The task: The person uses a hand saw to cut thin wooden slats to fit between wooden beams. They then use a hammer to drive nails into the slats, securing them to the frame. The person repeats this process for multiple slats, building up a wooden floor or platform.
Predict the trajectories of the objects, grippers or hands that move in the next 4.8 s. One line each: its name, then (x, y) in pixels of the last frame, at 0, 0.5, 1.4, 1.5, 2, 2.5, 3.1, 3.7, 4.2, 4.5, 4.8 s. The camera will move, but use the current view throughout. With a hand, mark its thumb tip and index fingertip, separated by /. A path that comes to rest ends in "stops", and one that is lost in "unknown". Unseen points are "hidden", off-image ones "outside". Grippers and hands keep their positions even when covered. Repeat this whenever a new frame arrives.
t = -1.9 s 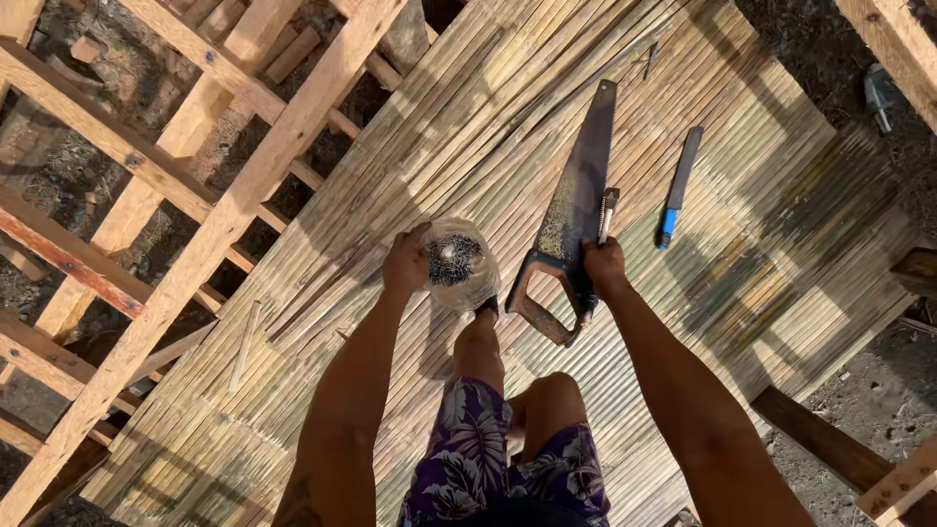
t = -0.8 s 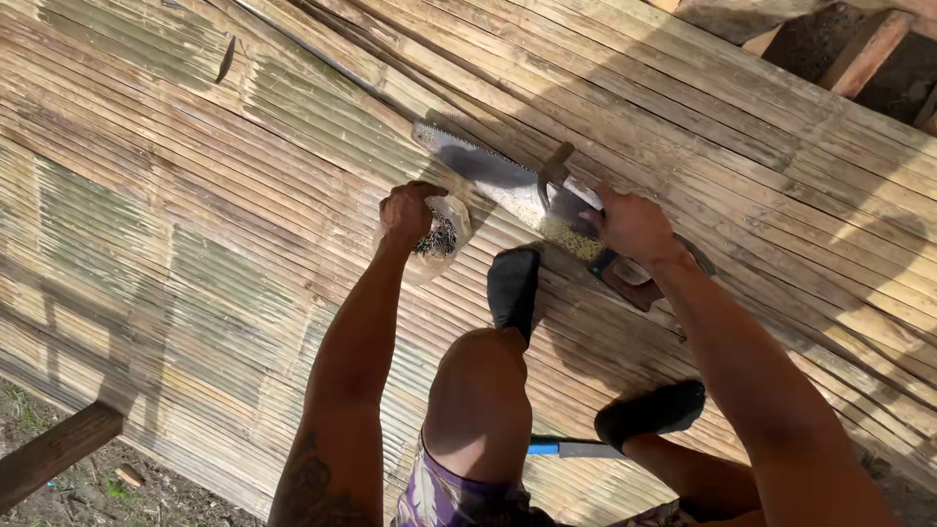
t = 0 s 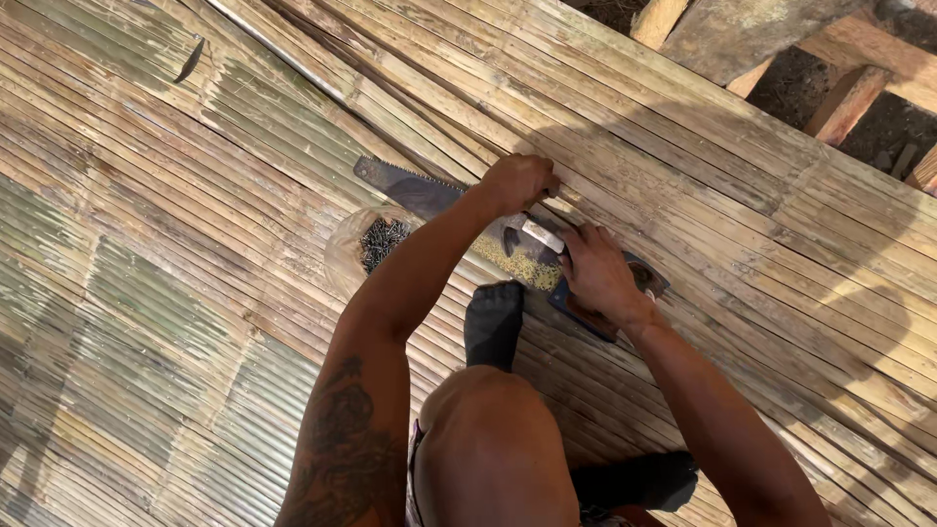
hand saw: (512, 249) (506, 235) (676, 162) (676, 162) (676, 162) (676, 162) (676, 162) (775, 158) (828, 172) outside outside
claw hammer: (549, 240) (556, 282) stops
long thin bamboo slat: hidden hidden (492, 173) (495, 169) (486, 160) (517, 148) (629, 157) (743, 59) (787, 10) outside (885, 118)
left hand: (548, 200)/(549, 196) (524, 155)/(534, 143) (548, 224)/(557, 214) (551, 231)/(563, 216) (561, 211)/(587, 206) (635, 252)/(660, 239) (645, 202)/(685, 163) (725, 90)/(773, 60) (752, 41)/(781, 41) outside outside
right hand: (568, 266)/(567, 239) (583, 251)/(598, 248) (634, 276)/(646, 272) (632, 279)/(642, 278) (649, 289)/(670, 271) (713, 304)/(717, 288) (712, 232)/(735, 211) (766, 219)/(802, 194) (767, 283)/(793, 269) outside (932, 516)/(932, 519)

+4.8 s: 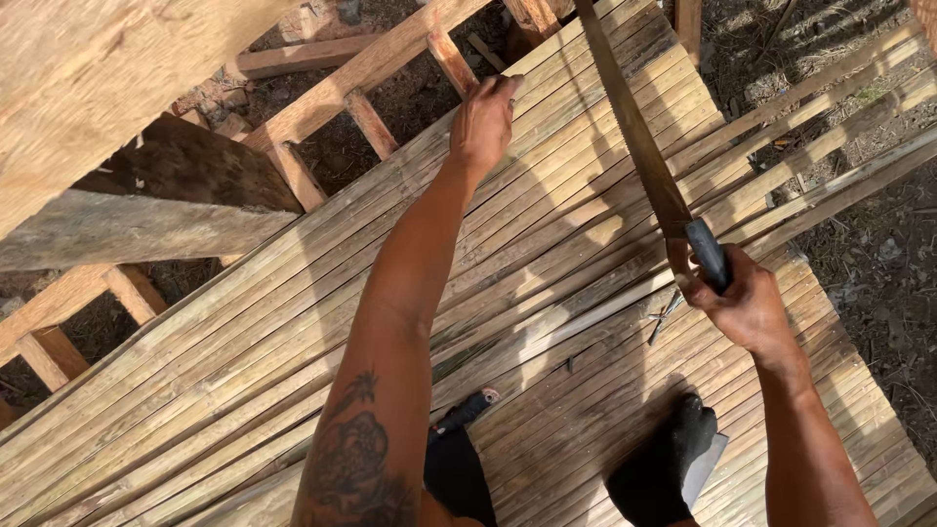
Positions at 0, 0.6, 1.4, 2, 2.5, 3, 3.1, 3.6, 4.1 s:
hand saw: (651, 161) (696, 88) (623, 57) (621, 48) outside (592, 0) (611, 25) (576, 20) (613, 116)
long thin bamboo slat: (351, 190) (402, 129) (379, 112) (374, 115) (370, 118) (378, 120) (375, 107) (369, 120) (363, 198)
left hand: (511, 96)/(517, 76) (523, 78)/(517, 49) (520, 74)/(540, 27) (527, 68)/(544, 26) (523, 70)/(542, 28) (528, 69)/(550, 27) (529, 47)/(538, 20) (522, 75)/(525, 58) (491, 140)/(490, 131)
right hand: (686, 281)/(702, 267) (732, 235)/(758, 195) (650, 165)/(661, 171) (650, 146)/(650, 145) (621, 112)/(625, 109) (634, 111)/(641, 108) (649, 132)/(655, 135) (598, 129)/(603, 132) (650, 209)/(665, 223)

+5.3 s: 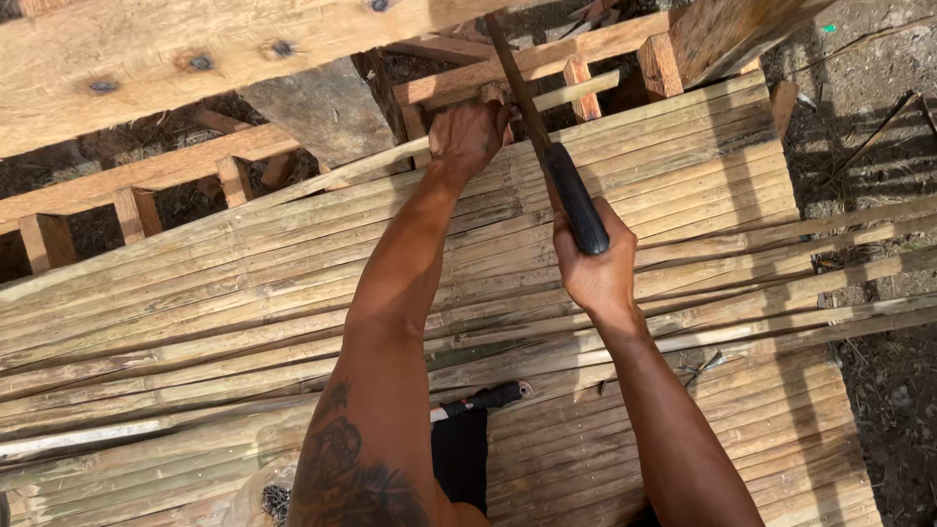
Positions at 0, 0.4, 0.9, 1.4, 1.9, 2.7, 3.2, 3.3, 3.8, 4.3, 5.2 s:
hand saw: (545, 146) (576, 192) (647, 189) (688, 229) (736, 236) stops
blue-handled machete: (757, 455) (757, 455) (757, 455) (757, 455) outside (806, 397) (695, 212) (709, 223) (749, 220) (704, 234) (710, 258)
long thin bamboo slat: (366, 165) (382, 158) (407, 174) (565, 218) (709, 213) (709, 213) (709, 213) (560, 239) (509, 252) (517, 274) (554, 226)
left hand: (512, 100)/(499, 117) (530, 92)/(523, 114) (531, 145)/(510, 169) (658, 211)/(657, 209) (778, 352)/(778, 351) (752, 354)/(730, 329) (631, 178)/(622, 183) (582, 188)/(571, 178) (510, 241)/(503, 230) (513, 254)/(504, 244) (537, 189)/(530, 177)
right hand: (571, 226)/(575, 229) (593, 289)/(596, 288) (644, 285)/(655, 288) (706, 354)/(712, 324) (707, 467)/(716, 499) (775, 323)/(768, 317) (670, 290)/(698, 256) (669, 285)/(674, 265) (688, 253)/(693, 254) (661, 269)/(662, 263) (689, 307)/(702, 301)

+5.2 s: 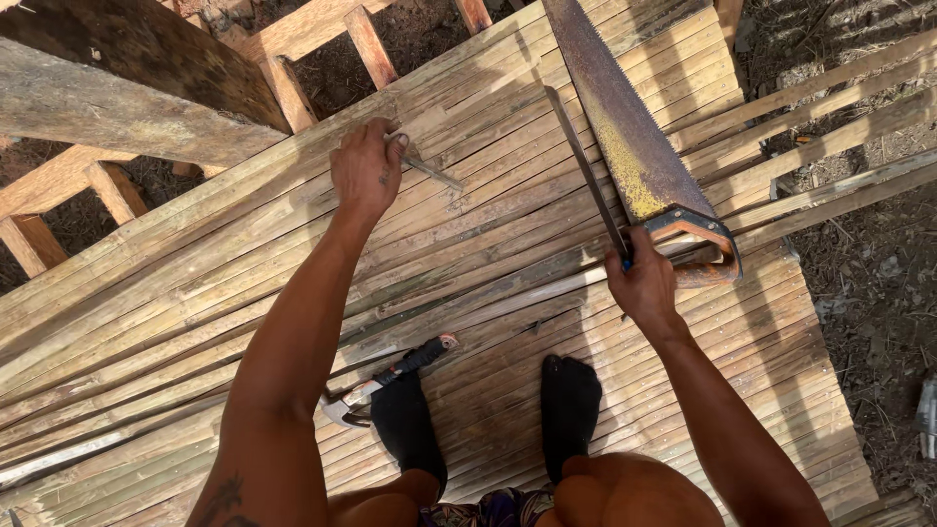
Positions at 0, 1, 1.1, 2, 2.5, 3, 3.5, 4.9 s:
hand saw: (637, 154) (637, 154) (629, 130) (526, 79) (516, 88) (510, 72) (387, 146) (261, 239)
blue-handled machete: (593, 183) (512, 225) stops
long thin bamboo slat: (293, 198) (259, 140) (265, 134) (246, 142) (259, 110) (261, 104) (125, 249) (3, 309)
left hand: (400, 140)/(392, 126) (349, 112)/(364, 68) (367, 108)/(370, 63) (351, 98)/(369, 60) (358, 100)/(374, 56) (359, 94)/(375, 55) (316, 164)/(318, 144) (231, 184)/(214, 197)
right hand: (599, 240)/(613, 230) (625, 207)/(656, 179) (639, 226)/(679, 198) (558, 147)/(581, 156) (541, 148)/(566, 171) (530, 151)/(560, 170) (419, 250)/(432, 213) (336, 290)/(353, 291)

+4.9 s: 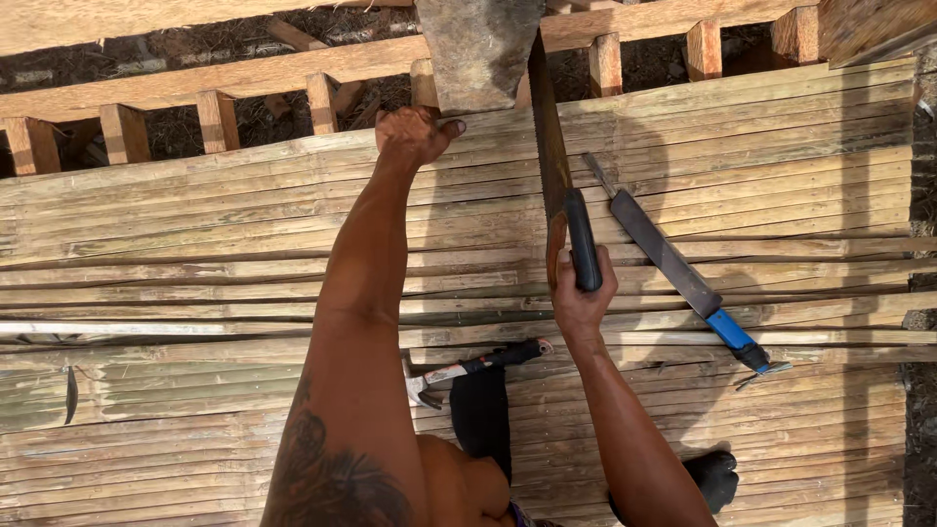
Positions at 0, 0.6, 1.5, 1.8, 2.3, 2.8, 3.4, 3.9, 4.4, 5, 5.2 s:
hand saw: (556, 183) (528, 207) (534, 144) (539, 165) (542, 131) (545, 190) (547, 149) (524, 155) (645, 237) (618, 276) (618, 276)
long thin bamboo slat: (359, 139) (356, 135) (360, 134) (367, 143) (366, 125) (363, 128) (370, 128) (332, 158) (320, 188) (319, 221) (315, 225)
short bamboo slat piece: hidden hidden hidden hidden hidden hidden hidden hidden (717, 110) (717, 99) (738, 142)
left hand: (467, 124)/(426, 127) (464, 122)/(433, 135) (469, 117)/(438, 140) (471, 116)/(440, 139) (472, 119)/(436, 141) (470, 112)/(437, 139) (473, 104)/(435, 119) (479, 130)/(435, 151) (460, 151)/(447, 131) (489, 158)/(480, 160) (493, 175)/(479, 175)
right hand: (563, 255)/(569, 263) (529, 269)/(534, 266) (537, 222)/(540, 229) (542, 234)/(541, 232) (541, 225)/(541, 226) (542, 264)/(541, 249) (534, 223)/(534, 214) (515, 228)/(525, 211) (587, 281)/(648, 251) (567, 181)/(595, 142) (580, 157)/(601, 158)

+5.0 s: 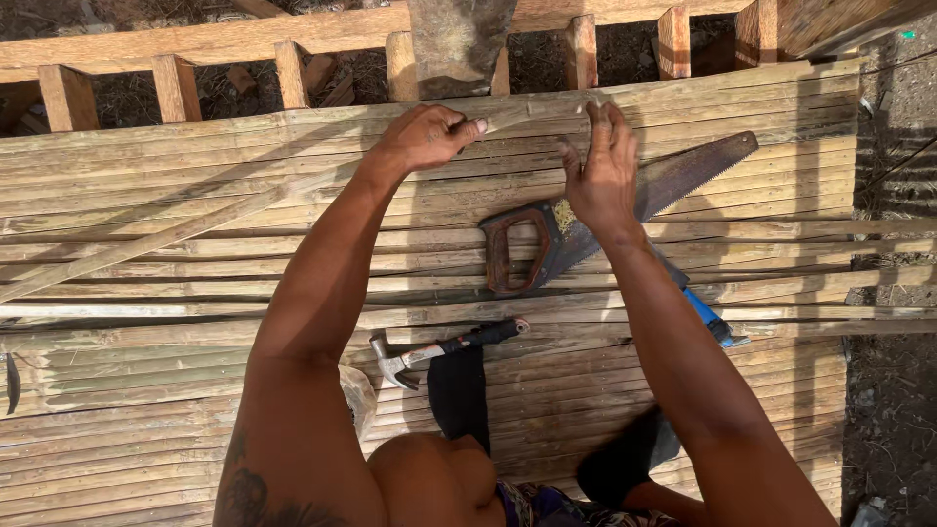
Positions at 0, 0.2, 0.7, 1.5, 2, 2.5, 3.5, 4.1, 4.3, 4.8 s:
claw hammer: (447, 346) (447, 346) (447, 346) (447, 346) (414, 382) (461, 324) (582, 196) (658, 159) (756, 109) (830, 186)
clear plastic container of nails: (356, 401) (356, 401) (356, 401) (356, 401) (310, 464) (310, 403) (425, 251) (495, 223) stops
long thin bamboo slat: (300, 187) (295, 194) (258, 234) (273, 245) (353, 312) hidden hidden hidden hidden hidden
short bamboo slat piece: (688, 91) (703, 137) (700, 128) (635, 106) (639, 88) (639, 88) (639, 88) (639, 88) (680, 89) (650, 109)
left hand: (478, 132)/(467, 137) (481, 149)/(465, 152) (468, 190)/(450, 192) (482, 219)/(477, 207) (279, 404)/(259, 434) (369, 385)/(355, 388) (466, 240)/(457, 233) (606, 122)/(620, 118) (649, 84)/(671, 76) (800, 81)/(813, 71)
right hand: (552, 158)/(580, 121) (564, 137)/(582, 142) (539, 148)/(562, 143) (509, 129)/(513, 105) (419, 398)/(401, 387) (468, 336)/(457, 312) (570, 195)/(569, 190) (663, 136)/(654, 139) (740, 126)/(735, 119) (815, 199)/(809, 203)

